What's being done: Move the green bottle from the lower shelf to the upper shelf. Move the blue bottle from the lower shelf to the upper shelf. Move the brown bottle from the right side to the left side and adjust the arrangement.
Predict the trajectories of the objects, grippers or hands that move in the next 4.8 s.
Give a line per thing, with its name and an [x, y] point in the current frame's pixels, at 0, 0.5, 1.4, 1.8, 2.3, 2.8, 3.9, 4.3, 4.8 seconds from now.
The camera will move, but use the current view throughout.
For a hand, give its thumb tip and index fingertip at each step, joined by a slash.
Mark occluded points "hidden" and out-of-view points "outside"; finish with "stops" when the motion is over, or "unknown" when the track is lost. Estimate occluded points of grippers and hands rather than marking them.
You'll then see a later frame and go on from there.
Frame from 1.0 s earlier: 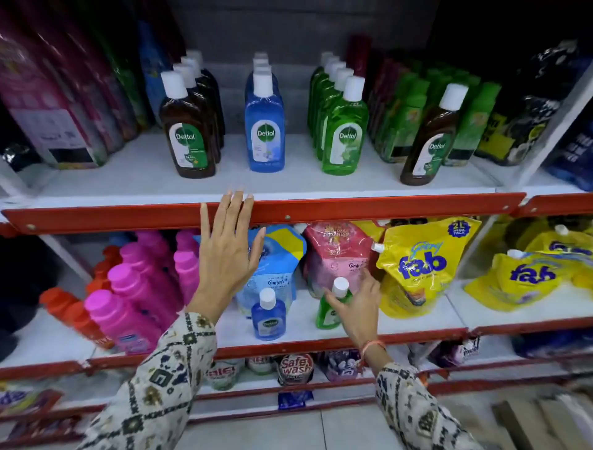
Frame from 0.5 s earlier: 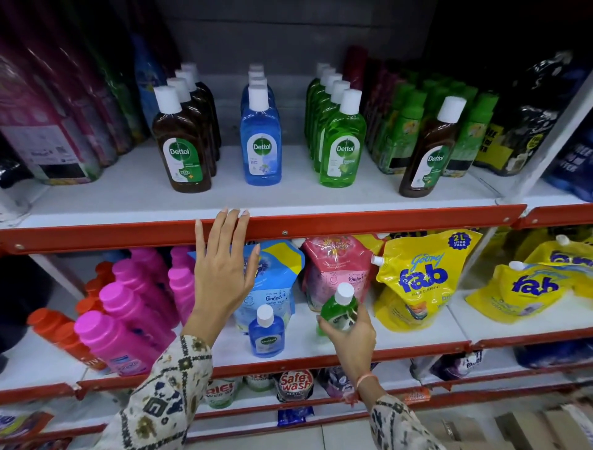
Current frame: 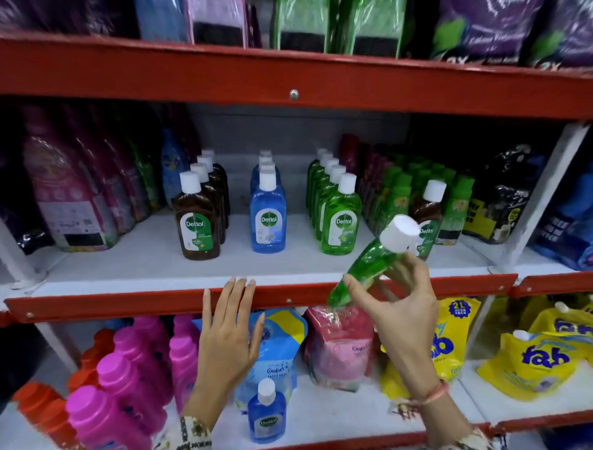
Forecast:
green Dettol bottle: [371, 264] [353, 233] stops
blue Dettol bottle: [267, 414] [267, 414] [267, 414] [268, 405] [273, 285] [274, 235] stops
brown Dettol bottle: [426, 223] [426, 223] [426, 223] [426, 223] [426, 223] [426, 223] [421, 224] [412, 225] [219, 239]
left hand: [259, 314]/[249, 282] [257, 315]/[249, 284] [220, 310]/[211, 278] [217, 311]/[211, 278] [218, 314]/[214, 280] [219, 314]/[216, 281] [255, 305]/[244, 275] [245, 304]/[231, 274] [153, 297]/[141, 270]
right hand: [347, 281]/[389, 249] [338, 232]/[369, 215] [251, 395]/[290, 376] [245, 408]/[281, 388] [251, 293]/[304, 255] [256, 229]/[294, 204] [399, 236]/[444, 231] [390, 237]/[428, 230] [191, 260]/[239, 237]

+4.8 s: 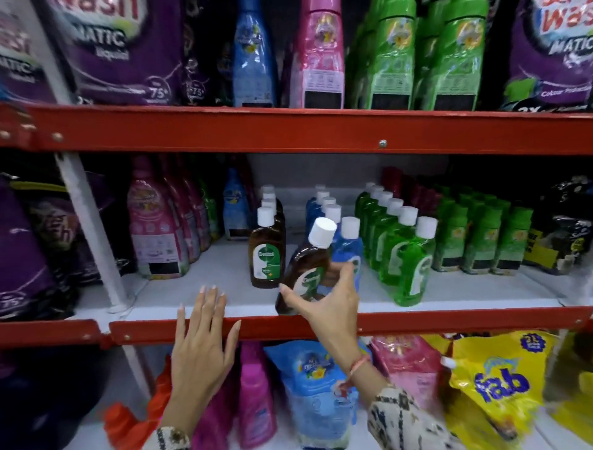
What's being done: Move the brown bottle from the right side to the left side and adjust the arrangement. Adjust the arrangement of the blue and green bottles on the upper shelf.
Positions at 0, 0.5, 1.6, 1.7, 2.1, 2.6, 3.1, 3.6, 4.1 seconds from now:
blue Dettol bottle: [347, 254] [347, 254] [347, 254] [347, 254] [346, 267] [340, 265] stops
brown Dettol bottle: [305, 270] [268, 269] stops
left hand: [236, 324]/[222, 298] [228, 323]/[222, 295] [191, 280]/[225, 269] [226, 275]/[256, 272] [321, 259]/[347, 278] [306, 256]/[337, 269] [316, 272]/[332, 262] [416, 256]/[403, 268] [413, 257]/[417, 273]
right hand: [280, 289]/[321, 268] [244, 285]/[286, 273] [343, 272]/[329, 283] [372, 269]/[358, 281] [367, 246]/[350, 270] [365, 251]/[352, 279] [435, 259]/[406, 271] [448, 249]/[423, 281] [442, 256]/[429, 286]

